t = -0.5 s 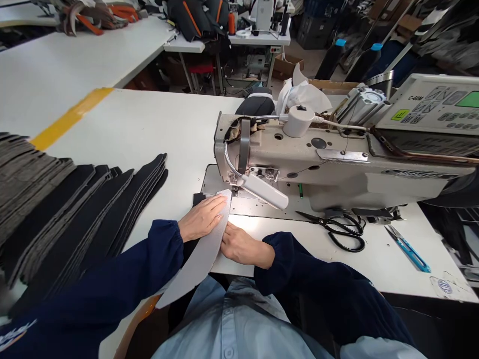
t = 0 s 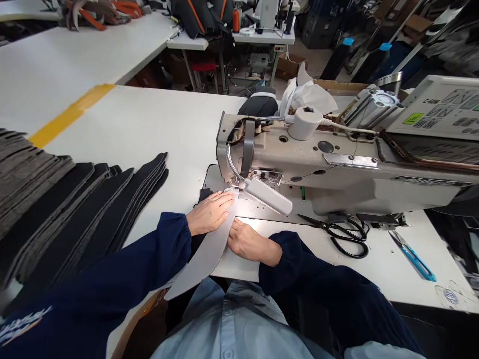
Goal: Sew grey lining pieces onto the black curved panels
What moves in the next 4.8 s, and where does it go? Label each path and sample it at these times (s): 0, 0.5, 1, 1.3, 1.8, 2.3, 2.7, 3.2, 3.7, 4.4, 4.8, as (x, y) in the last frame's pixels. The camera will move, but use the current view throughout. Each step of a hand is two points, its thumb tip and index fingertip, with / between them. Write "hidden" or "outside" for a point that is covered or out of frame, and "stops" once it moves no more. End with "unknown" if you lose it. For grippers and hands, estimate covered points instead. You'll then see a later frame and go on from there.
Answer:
black curved sewn panel: (203, 199) (205, 207) (204, 198) (205, 187) (207, 172) (208, 175) (207, 170) (208, 166) (203, 160) (199, 165) (225, 193)
narrow grey curved lining piece: (208, 251) (214, 250) (221, 223) (224, 209) (226, 200) (229, 193) (230, 193) (220, 133) (209, 131) (208, 153) (196, 159)
left hand: (227, 211)/(235, 202) (208, 255)/(225, 242) (212, 229)/(227, 227) (217, 212)/(228, 212) (222, 204)/(231, 202) (218, 209)/(230, 205) (227, 204)/(229, 202) (229, 205)/(230, 207) (229, 201)/(231, 201) (230, 196)/(231, 195) (227, 166)/(228, 164)
right hand: (225, 235)/(225, 238) (218, 275)/(212, 273) (222, 258)/(220, 260) (226, 241)/(224, 244) (229, 220)/(230, 225) (226, 223)/(225, 225) (223, 222)/(221, 222) (220, 229)/(218, 227) (223, 217)/(220, 213) (221, 218)/(222, 202) (226, 221)/(222, 208)

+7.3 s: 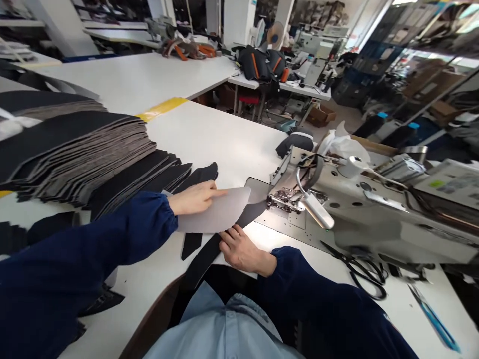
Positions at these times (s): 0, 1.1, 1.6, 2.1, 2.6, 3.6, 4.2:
black curved fabric strip: (217, 242) (221, 245) (221, 245) (225, 244) (239, 249) (250, 244) (257, 232)
wide grey and black curved panel: (217, 209) (239, 207) (240, 206) (239, 204) (239, 202) (248, 199) (254, 197)
left hand: (209, 200)/(225, 193) (243, 223)/(259, 218) (247, 220)/(259, 216) (245, 218)/(257, 214) (251, 217)/(260, 209) (242, 207)/(255, 206) (237, 217)/(248, 217)
right hand: (222, 245)/(222, 243) (232, 238)/(231, 229) (233, 238)/(232, 230) (237, 237)/(234, 227) (247, 244)/(244, 229) (254, 247)/(255, 226) (253, 254)/(252, 232)

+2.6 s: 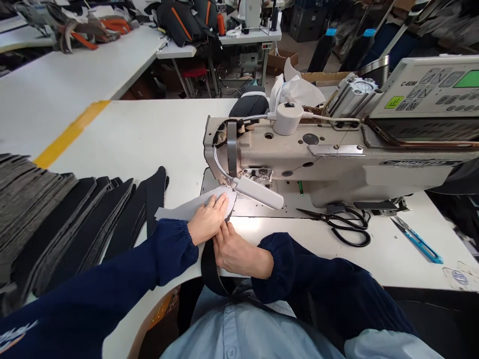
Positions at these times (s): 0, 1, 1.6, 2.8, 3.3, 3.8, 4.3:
black curved fabric strip: (210, 257) (223, 245) (227, 229) (230, 225) (232, 206) (227, 192) (226, 192)
wide grey and black curved panel: (199, 204) (208, 196) (212, 192) (216, 186) (211, 170) (208, 156) (210, 158)
left hand: (216, 215)/(227, 200) (203, 209)/(220, 200) (198, 223)/(213, 216) (222, 220)/(228, 227) (224, 203)/(231, 206) (218, 185)/(227, 185) (209, 174)/(216, 169)
right hand: (217, 247)/(212, 232) (227, 246)/(225, 222) (227, 254)/(222, 231) (217, 252)/(216, 235) (214, 234)/(218, 215) (214, 225)/(217, 205) (216, 223)/(217, 207)

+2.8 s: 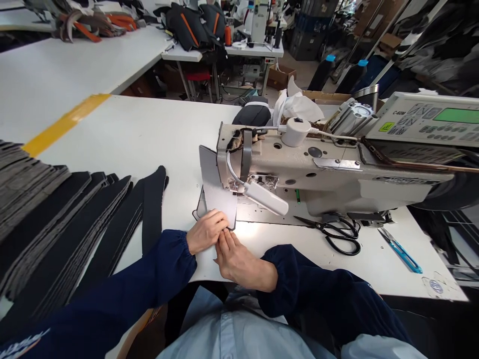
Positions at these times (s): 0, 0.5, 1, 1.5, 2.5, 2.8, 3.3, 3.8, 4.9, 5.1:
black curved fabric strip: (229, 229) (231, 210) (227, 196) (227, 196) (193, 228) (209, 221) (207, 215) hidden (205, 202) (203, 204)
wide grey and black curved panel: (217, 189) (213, 173) (211, 160) (212, 162) (170, 264) (185, 262) (176, 256) (185, 257) (187, 260) (196, 220)
narrow grey curved lining piece: hidden hidden hidden hidden hidden (40, 219) (125, 243) (198, 263) (209, 255) (217, 250)
left hand: (221, 224)/(226, 231) (224, 207)/(230, 210) (219, 188)/(227, 189) (210, 177)/(217, 173) (156, 211)/(153, 224) (44, 218)/(34, 224) unknown
right hand: (214, 256)/(214, 239) (212, 237)/(216, 219) (212, 229)/(216, 209) (214, 227)/(216, 210) (207, 241)/(196, 246) (222, 245)/(207, 246) (207, 247)/(192, 239) (215, 254)/(210, 247) (225, 257)/(222, 254) (220, 281)/(216, 278)

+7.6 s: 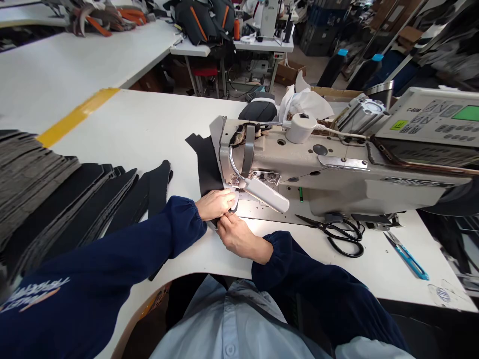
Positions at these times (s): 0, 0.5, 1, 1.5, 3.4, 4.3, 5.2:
black curved fabric strip: (197, 145) (191, 142) (188, 160) (184, 160) hidden hidden hidden
wide grey and black curved panel: (208, 173) (207, 169) (207, 174) (218, 191) hidden hidden hidden
black curved fabric strip: (157, 194) (157, 194) (157, 194) (157, 194) (170, 261) (179, 269) (176, 267)
narrow grey curved lining piece: (219, 138) (212, 137) (204, 155) hidden hidden hidden hidden
wide grey and black curved panel: hidden hidden hidden hidden (93, 179) (183, 204) (191, 201)
left hand: (229, 206)/(230, 206) (227, 207)/(234, 206) (229, 195)/(232, 196) unknown
right hand: (220, 228)/(218, 228) (222, 222)/(221, 220) (219, 218)/(222, 202) (220, 221)/(223, 205) (203, 236)/(197, 227) (216, 226)/(212, 225) (219, 226)/(216, 227)

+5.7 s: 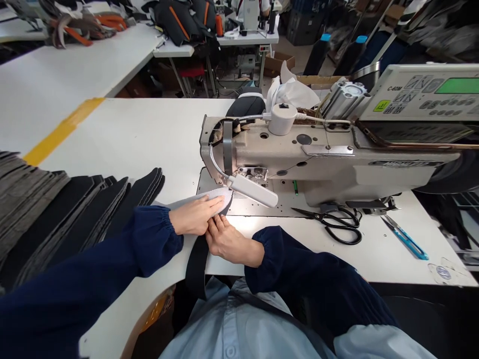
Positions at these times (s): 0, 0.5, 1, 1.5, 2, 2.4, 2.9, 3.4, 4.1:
black curved fabric strip: (198, 254) (209, 259) (221, 253) (220, 237) (224, 223) (227, 220) (227, 224) (228, 211) (227, 192)
wide grey and black curved panel: (193, 201) (194, 206) (195, 203) (204, 192) (210, 192) (212, 187) (212, 186) (208, 171) (205, 157)
left hand: (208, 218)/(223, 209) (215, 214)/(227, 202) (220, 207)/(226, 193) (211, 203)/(220, 195) (203, 219)/(214, 214) (212, 220)/(223, 214) (217, 217)/(228, 220) (223, 206)/(229, 209) (223, 190)/(227, 192)
right hand: (212, 235)/(206, 227) (215, 250)/(210, 235) (225, 251)/(219, 230) (220, 255)/(220, 227) (223, 249)/(218, 230) (225, 250)/(217, 239) (221, 249)/(214, 240) (222, 231)/(215, 222) (215, 216)/(216, 202)

